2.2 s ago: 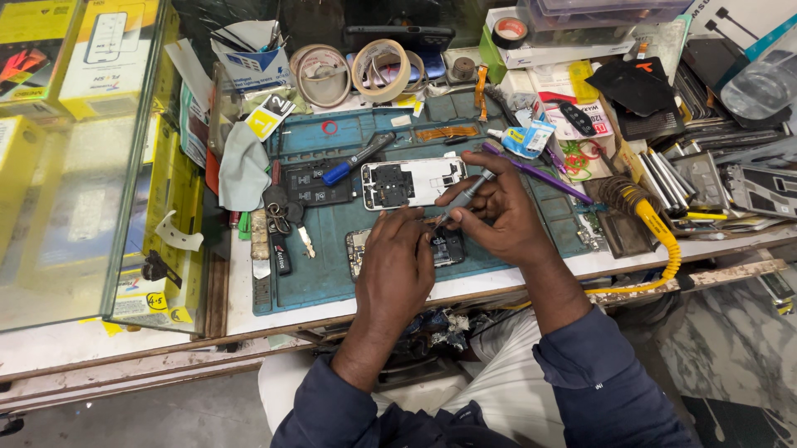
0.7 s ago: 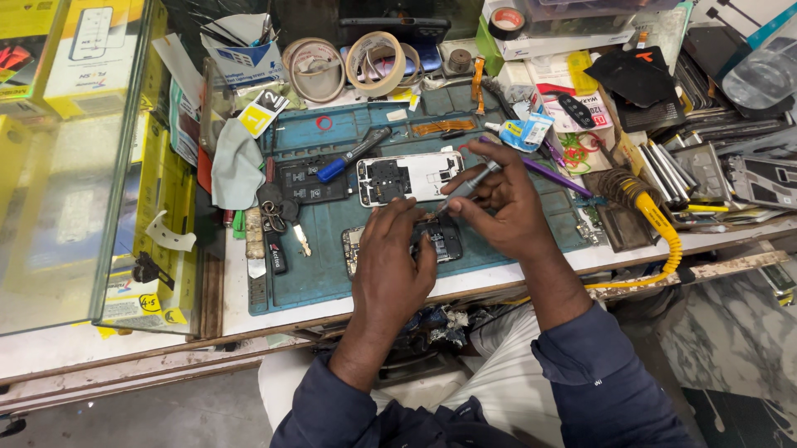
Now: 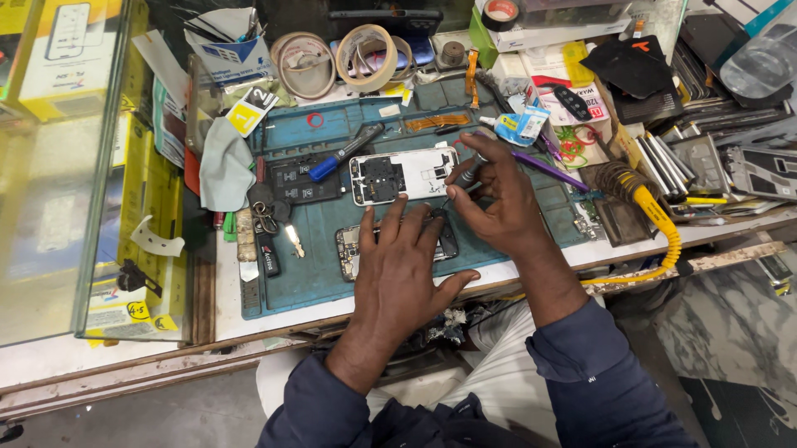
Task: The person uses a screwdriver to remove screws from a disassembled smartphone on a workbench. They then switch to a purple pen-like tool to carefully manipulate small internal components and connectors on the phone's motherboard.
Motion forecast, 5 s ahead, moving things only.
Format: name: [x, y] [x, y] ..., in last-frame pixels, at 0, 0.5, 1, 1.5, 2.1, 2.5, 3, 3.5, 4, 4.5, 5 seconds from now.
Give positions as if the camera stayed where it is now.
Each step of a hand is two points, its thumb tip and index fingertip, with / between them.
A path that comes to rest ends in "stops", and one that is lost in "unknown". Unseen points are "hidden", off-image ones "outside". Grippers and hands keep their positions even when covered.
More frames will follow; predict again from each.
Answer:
grey precision screwdriver: [468, 175] [466, 178] [455, 184] stops
right hand: [452, 192]/[468, 137] [449, 193]/[462, 140] [451, 191]/[452, 141] stops

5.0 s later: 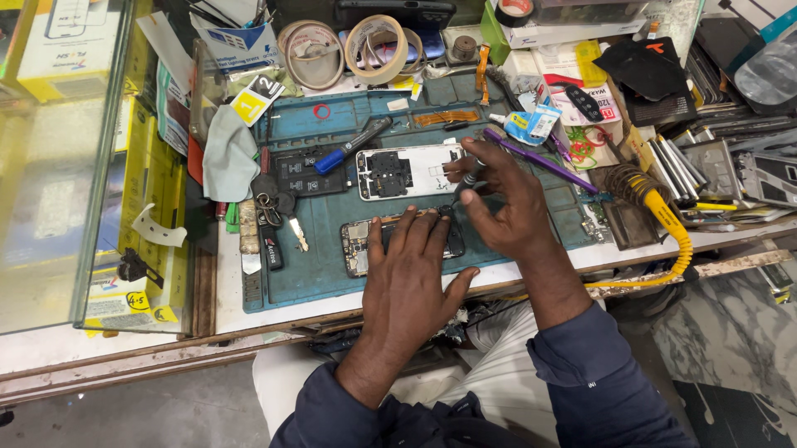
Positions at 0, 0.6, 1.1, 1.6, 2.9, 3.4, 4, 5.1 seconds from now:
grey precision screwdriver: [470, 179] [467, 176] [470, 175] [468, 176] [582, 143] [592, 159] [559, 201] [559, 201]
purple pen-like screwdriver: [559, 147] [559, 147] [559, 147] [559, 147] hidden hidden hidden [591, 95]
right hand: [463, 192]/[468, 142] [456, 191]/[467, 140] [456, 193]/[468, 140] [458, 191]/[466, 139] [577, 151]/[591, 114] [575, 150]/[578, 118] [562, 154]/[564, 148] [581, 124]/[589, 101]

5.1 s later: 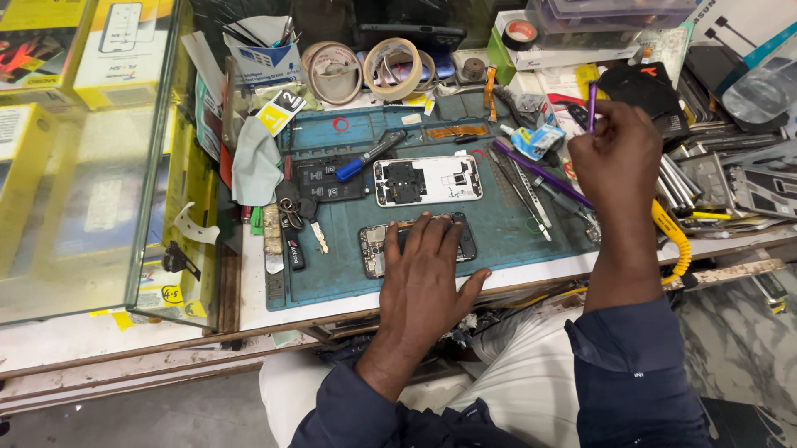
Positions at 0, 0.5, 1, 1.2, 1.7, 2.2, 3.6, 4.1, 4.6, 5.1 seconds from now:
purple pen-like screwdriver: [592, 109] [573, 118] [508, 153] [504, 156] [498, 159] [504, 158] [487, 175] stops
right hand: [583, 137]/[590, 116] [564, 129]/[574, 128] [499, 160]/[509, 149] [495, 163]/[502, 149] [490, 164]/[499, 151] [496, 162]/[506, 149] [479, 185]/[489, 165] stops

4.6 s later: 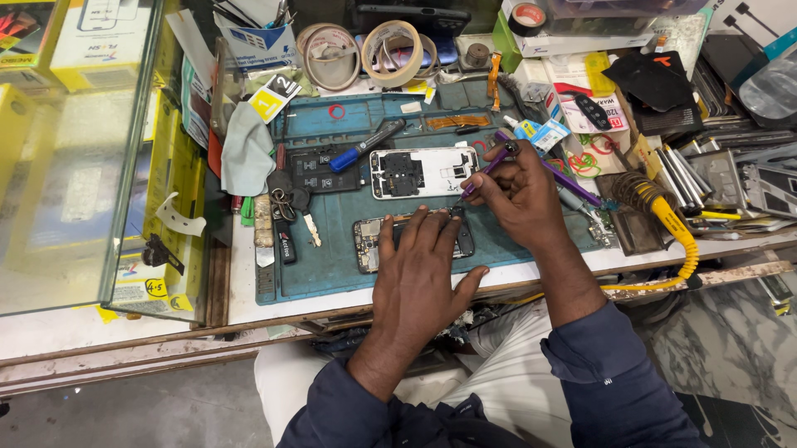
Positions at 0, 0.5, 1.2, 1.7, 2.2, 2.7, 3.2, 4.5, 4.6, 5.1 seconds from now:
purple pen-like screwdriver: [488, 169] [488, 169] [468, 177] [475, 171] stops
right hand: [478, 179]/[490, 157] [477, 180]/[489, 158] [453, 191]/[467, 186] [447, 189]/[466, 165] [459, 187]/[472, 131] [460, 188]/[472, 136] [459, 190]/[477, 136] stops

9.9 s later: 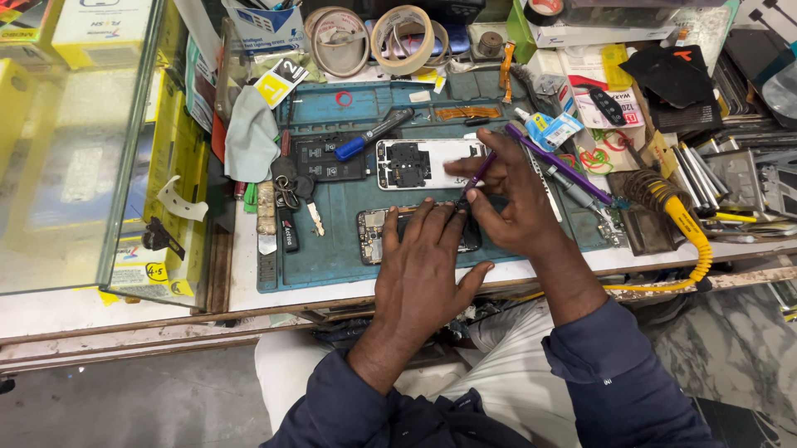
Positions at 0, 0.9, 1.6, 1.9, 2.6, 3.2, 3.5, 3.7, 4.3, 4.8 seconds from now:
purple pen-like screwdriver: [481, 171] [480, 170] [480, 170] [489, 168] [515, 146] [508, 146] [509, 147] [513, 145] [523, 152] [519, 185]
right hand: [471, 192]/[481, 132] [469, 190]/[477, 136] [469, 188]/[481, 132] [477, 184]/[498, 131] [497, 158]/[537, 100] [490, 160]/[526, 104] [489, 160]/[528, 104] [490, 160]/[530, 103] [496, 169]/[543, 111] [494, 199]/[538, 143]

